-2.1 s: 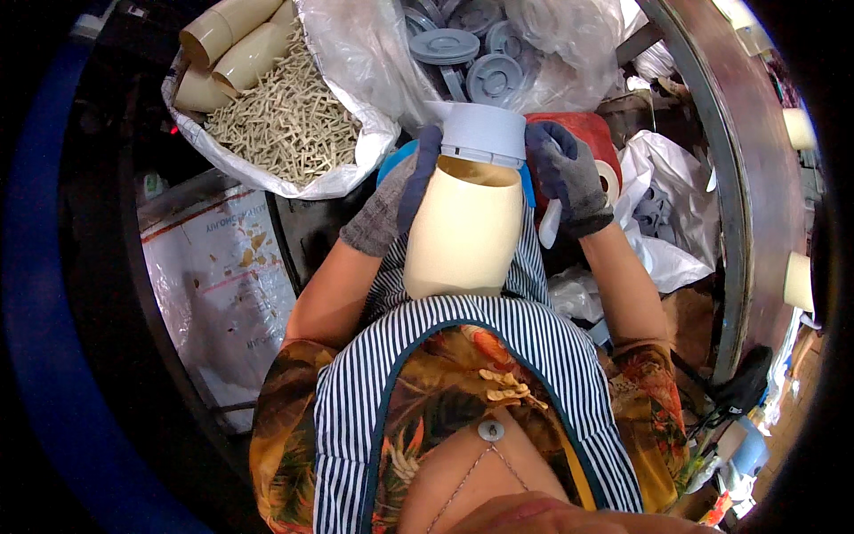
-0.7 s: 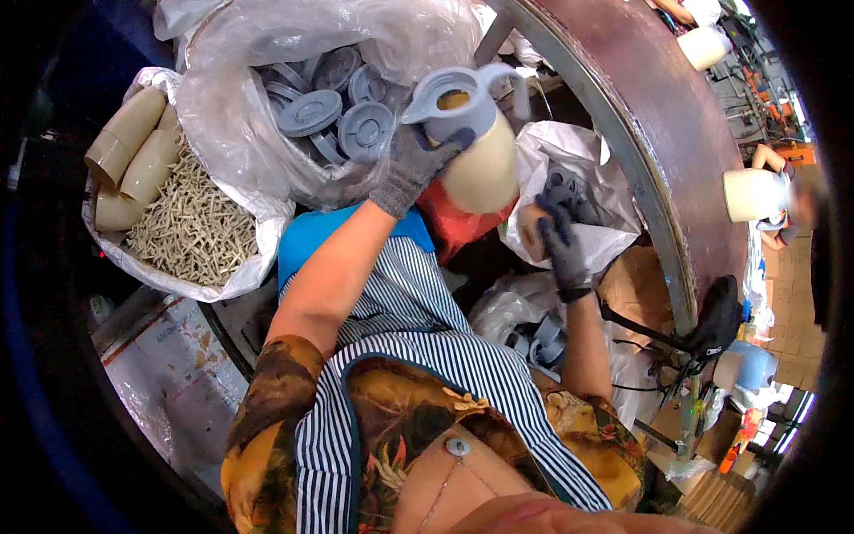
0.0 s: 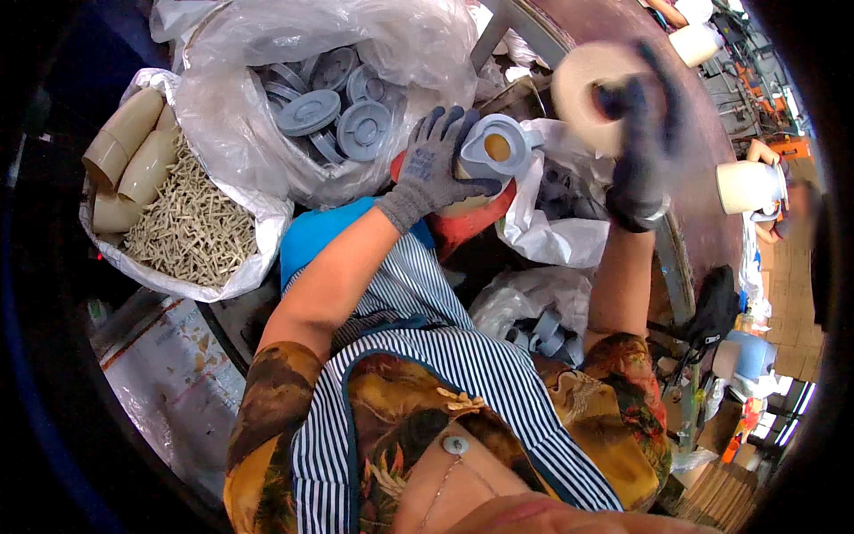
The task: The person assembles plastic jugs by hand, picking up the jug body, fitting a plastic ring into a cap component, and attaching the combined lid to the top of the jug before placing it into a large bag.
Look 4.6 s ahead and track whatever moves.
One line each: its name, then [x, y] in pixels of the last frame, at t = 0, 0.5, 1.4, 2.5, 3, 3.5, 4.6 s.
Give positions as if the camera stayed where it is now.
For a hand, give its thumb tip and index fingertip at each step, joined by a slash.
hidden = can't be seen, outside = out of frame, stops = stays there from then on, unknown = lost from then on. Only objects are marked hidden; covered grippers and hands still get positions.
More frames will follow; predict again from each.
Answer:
cream plastic jug body: [467, 203] [441, 159] [256, 247] [326, 241] [358, 260] [751, 176] hidden
grey jug top with handle: [496, 147] [384, 204] [208, 320] [216, 337] [257, 316] [748, 109] hidden
grey round jug base: hidden hidden [328, 119] [432, 216] [460, 260] [659, 144] hidden
beige ring-shaped roll: [600, 96] [579, 190] hidden hidden hidden [491, 201] [491, 201]
left hand: [488, 187]/[472, 112] [565, 149]/[531, 83] [197, 309]/[190, 298] [178, 289]/[208, 283] [250, 267]/[248, 227] [361, 185]/[361, 154] [350, 200]/[339, 165]
right hand: [627, 95]/[642, 69] [591, 168]/[594, 152] [321, 130]/[316, 109] [516, 234]/[493, 138] [442, 250]/[433, 149] [723, 151]/[723, 154] [559, 312]/[552, 312]

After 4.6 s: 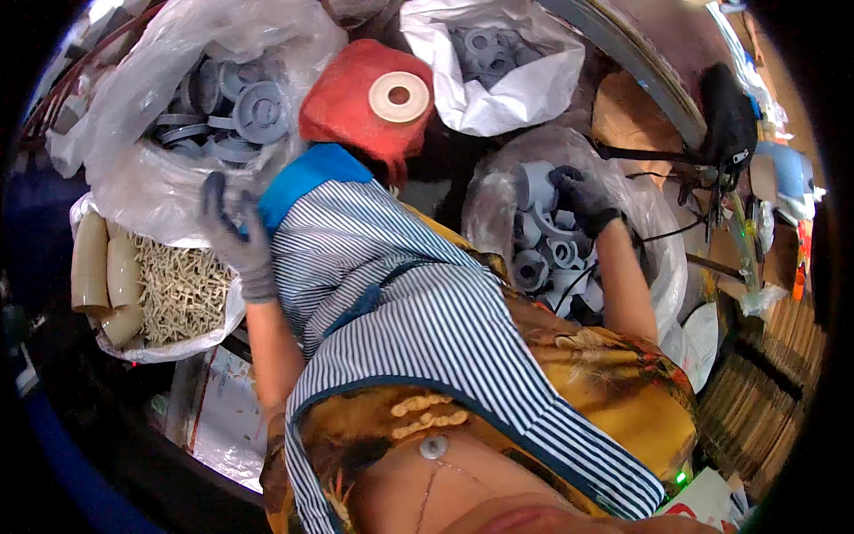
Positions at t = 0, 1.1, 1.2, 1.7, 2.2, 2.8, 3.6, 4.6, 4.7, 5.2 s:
cream plastic jug body: hidden [229, 464] [231, 419] [236, 399] [174, 375] [199, 313] [241, 335] [257, 297] [256, 297] [276, 289]
grey jug top with handle: [536, 184] [400, 55] [411, 52] [368, 76] [318, 98] [318, 98] [323, 94] [233, 208] [233, 206] [253, 203]
left hand: [253, 196]/[225, 175] [218, 379]/[216, 386] [231, 403]/[235, 425] [238, 391]/[249, 411] [281, 360]/[195, 353] [276, 290]/[253, 273] [226, 264]/[241, 221] [229, 223]/[257, 196] [229, 223]/[256, 196] [269, 224]/[261, 195]
right hand: [551, 174]/[545, 177] [429, 74]/[447, 51] [435, 66]/[459, 44] [393, 51]/[391, 24] [295, 316]/[186, 239] [316, 283]/[238, 209] [353, 122]/[351, 71] [274, 146]/[282, 156] [278, 145]/[285, 153] [308, 158]/[305, 143]

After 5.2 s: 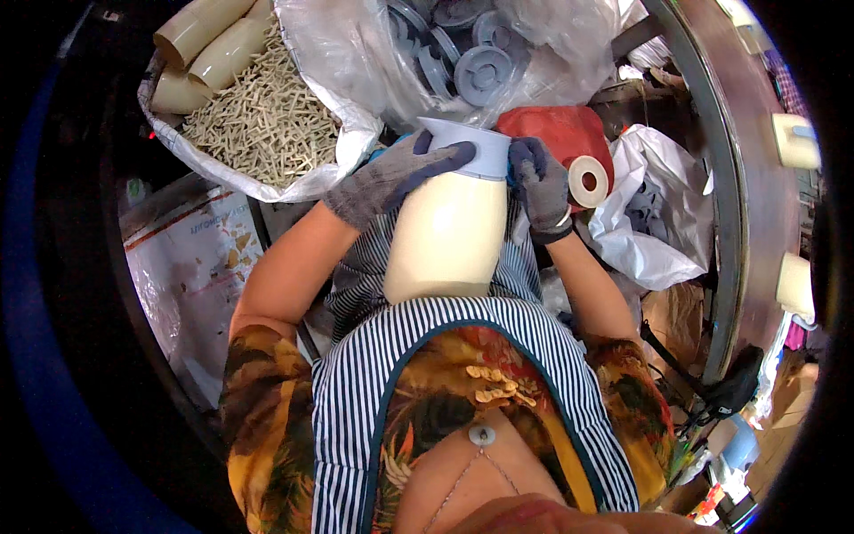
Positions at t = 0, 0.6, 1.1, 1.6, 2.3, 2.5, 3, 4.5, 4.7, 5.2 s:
beige ring-shaped roll: [588, 182] [636, 212] [672, 140] [680, 182] [593, 181] stops
cream plastic jug body: [447, 238] [560, 155] [559, 172] [563, 158] [293, 130] [300, 147] [402, 174] hidden hidden hidden
grey jug top with handle: [470, 150] [611, 100] [601, 124] [608, 117] [235, 200] [246, 216] [301, 217] hidden hidden hidden
grey round jug base: hidden hidden hidden hidden [479, 77] [478, 74] [506, 155] hidden hidden hidden
left hand: [456, 174]/[453, 140] [597, 154]/[597, 59] [589, 158]/[596, 84] [638, 136]/[619, 57] [224, 194]/[224, 180] [238, 206]/[247, 191] [276, 177]/[308, 164] [428, 114]/[422, 88] [437, 115]/[433, 92] [436, 120]/[434, 100]
right hand: [511, 158]/[512, 143] [634, 206]/[655, 192] [691, 118]/[694, 100] [694, 166]/[703, 153] [470, 88]/[479, 62] [466, 79]/[481, 52] [507, 164]/[510, 106] [674, 276]/[675, 254] [571, 318]/[573, 322] [577, 336]/[587, 332]

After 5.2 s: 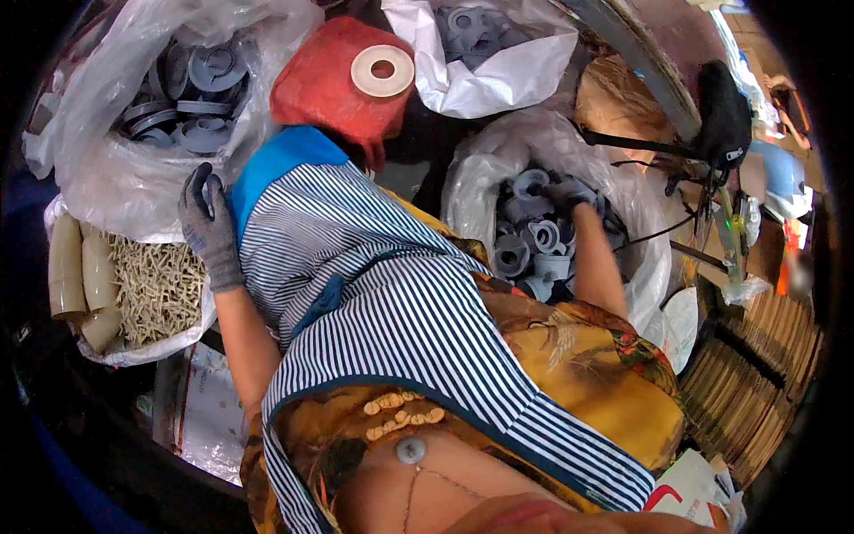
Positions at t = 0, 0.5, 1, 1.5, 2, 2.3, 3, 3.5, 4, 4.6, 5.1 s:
grey jug top with handle: [531, 191] [422, 151] [349, 27] [356, 43] stops
left hand: [216, 180]/[204, 167] [394, 164]/[369, 105] [260, 119]/[283, 101] [213, 167]/[197, 157] [252, 154]/[236, 144] [260, 154]/[246, 140] [255, 154]/[238, 142] [251, 154]/[237, 144] [252, 155]/[236, 145] [249, 152]/[236, 142] [152, 297]/[139, 313]
right hand: [533, 193]/[542, 180] [426, 119]/[370, 82] [386, 65]/[394, 42] [398, 65]/[427, 29] [227, 186]/[192, 159] [236, 195]/[196, 177] [237, 174]/[200, 153] [234, 175]/[201, 154] [236, 175]/[203, 152] [236, 171]/[208, 146] [230, 144]/[206, 123]

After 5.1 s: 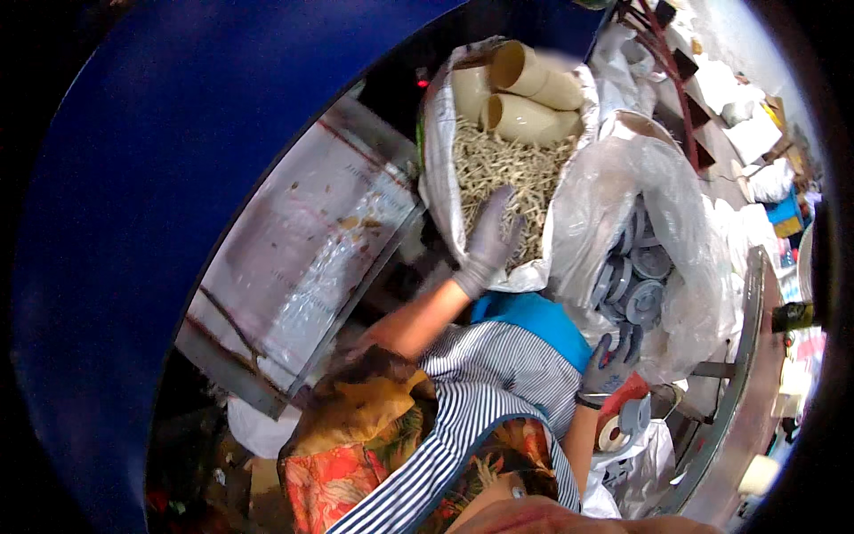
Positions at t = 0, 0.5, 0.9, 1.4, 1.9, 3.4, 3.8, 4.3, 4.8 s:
grey jug top with handle: [635, 417] [635, 417] [635, 417] [635, 417] [635, 417] [635, 417] [635, 417] [593, 348] [592, 354]
cream plastic jug body: hidden hidden [293, 158] [380, 198] [492, 264] [556, 370] [555, 391] stops
left hand: [520, 220]/[505, 190] [323, 247]/[311, 250] [366, 248]/[340, 241] [383, 228]/[357, 192] [459, 327]/[441, 229] [590, 265]/[593, 253] [592, 349]/[605, 345] [594, 335]/[595, 344] [590, 321]/[594, 353]
right hand: [609, 337]/[629, 323] [608, 332]/[625, 320] [608, 336]/[625, 323] [606, 336]/[623, 322] [529, 371]/[597, 299] [555, 419]/[595, 340] [623, 434]/[643, 441] [631, 383]/[624, 370] [624, 385]/[619, 374]

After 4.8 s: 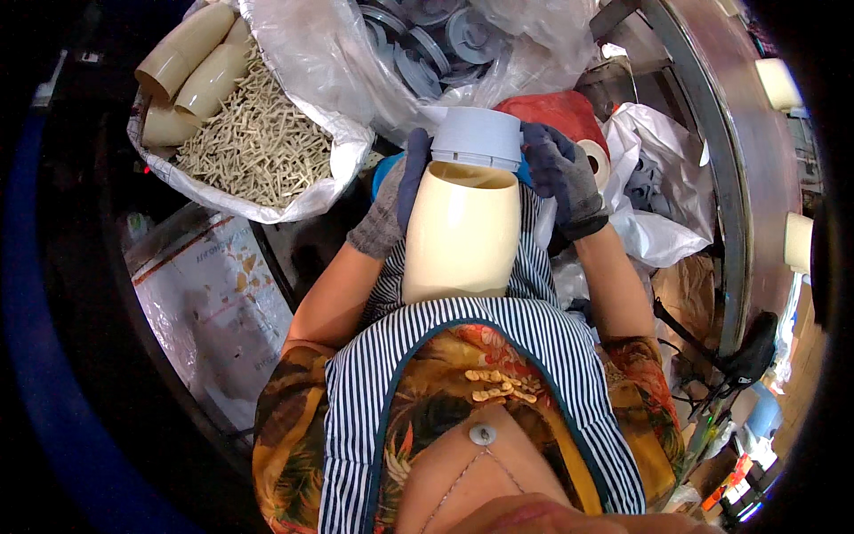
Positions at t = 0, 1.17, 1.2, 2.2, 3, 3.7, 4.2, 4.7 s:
beige ring-shaped roll: [592, 164] [587, 163] [589, 164] [700, 77] hidden hidden hidden [593, 179]
grey jug top with handle: [478, 138] [430, 100] [432, 78] [606, 121] [308, 100] [284, 195] [315, 223] [358, 248]
cream plastic jug body: [462, 232] [451, 214] [462, 195] [590, 166] [401, 56] [364, 136] [432, 191] [467, 198]
grey round jug base: hidden hidden hidden hidden hidden [460, 52] [555, 170] [562, 195]
left hand: [416, 131]/[471, 140] [412, 129]/[404, 86] [426, 113]/[414, 68] [597, 162]/[600, 86] [325, 86]/[304, 63] [290, 172]/[271, 153] [340, 192]/[322, 156] [386, 299]/[373, 251]
right hand: [535, 136]/[518, 129] [572, 169]/[591, 143] [572, 170]/[590, 144] [669, 69]/[672, 54] [556, 150]/[564, 126] [468, 50]/[460, 20] [535, 198]/[537, 128] [517, 164]/[500, 141]

